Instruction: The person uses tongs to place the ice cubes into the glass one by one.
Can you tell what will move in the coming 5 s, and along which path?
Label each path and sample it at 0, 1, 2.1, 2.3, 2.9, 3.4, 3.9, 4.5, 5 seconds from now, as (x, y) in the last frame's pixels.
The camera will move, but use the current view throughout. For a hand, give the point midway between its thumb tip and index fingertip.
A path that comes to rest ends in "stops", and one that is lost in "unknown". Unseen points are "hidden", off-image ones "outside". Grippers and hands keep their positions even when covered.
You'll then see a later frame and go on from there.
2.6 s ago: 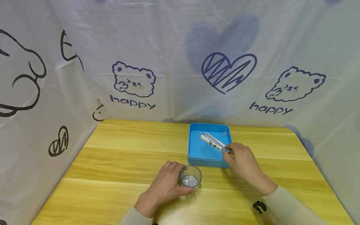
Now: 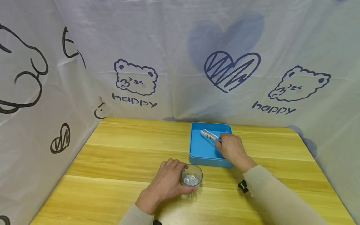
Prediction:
white tongs: (213, 137) (215, 139) (220, 144) (219, 146) (215, 163) (211, 173) stops
right hand: (216, 142) (218, 142) (227, 151) (225, 153) (221, 168) (217, 178) stops

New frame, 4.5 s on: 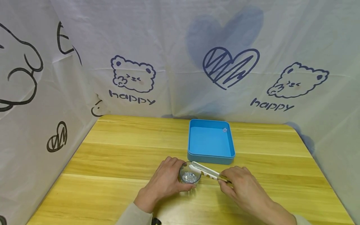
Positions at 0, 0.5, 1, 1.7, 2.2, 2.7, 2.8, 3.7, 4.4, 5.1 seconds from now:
white tongs: (210, 173) (210, 172) (210, 172) (221, 150) (224, 137) (225, 132) (226, 131) (224, 133) (221, 136) (221, 137)
right hand: (216, 177) (216, 177) (215, 176) (226, 156) (229, 144) (230, 138) (230, 138) (227, 138) (225, 141) (224, 142)

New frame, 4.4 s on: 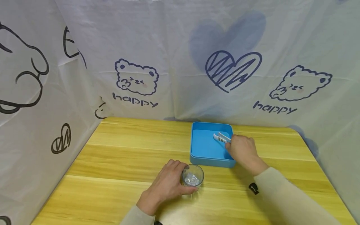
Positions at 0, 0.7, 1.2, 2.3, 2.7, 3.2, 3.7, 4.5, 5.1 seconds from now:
white tongs: (224, 139) (223, 139) (224, 141) (223, 152) (220, 166) (217, 172) (216, 175) (216, 175) (220, 170)
right hand: (227, 144) (227, 145) (228, 146) (228, 159) (226, 171) (222, 177) (221, 179) (221, 179) (226, 176)

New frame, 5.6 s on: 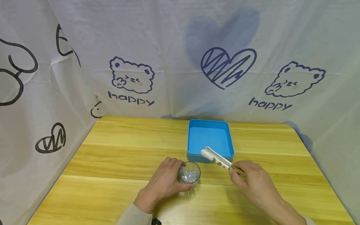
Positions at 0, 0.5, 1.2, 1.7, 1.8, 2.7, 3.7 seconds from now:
white tongs: (222, 161) (239, 151) (270, 151) (274, 154) stops
clear drinking glass: (190, 174) (189, 174) (190, 174) (190, 174) (190, 174) (190, 174) (155, 159)
left hand: (188, 172) (188, 172) (188, 172) (188, 172) (188, 172) (188, 172) (156, 156)
right hand: (227, 168) (241, 158) (270, 156) (273, 163) (272, 164) (271, 165) (248, 161)

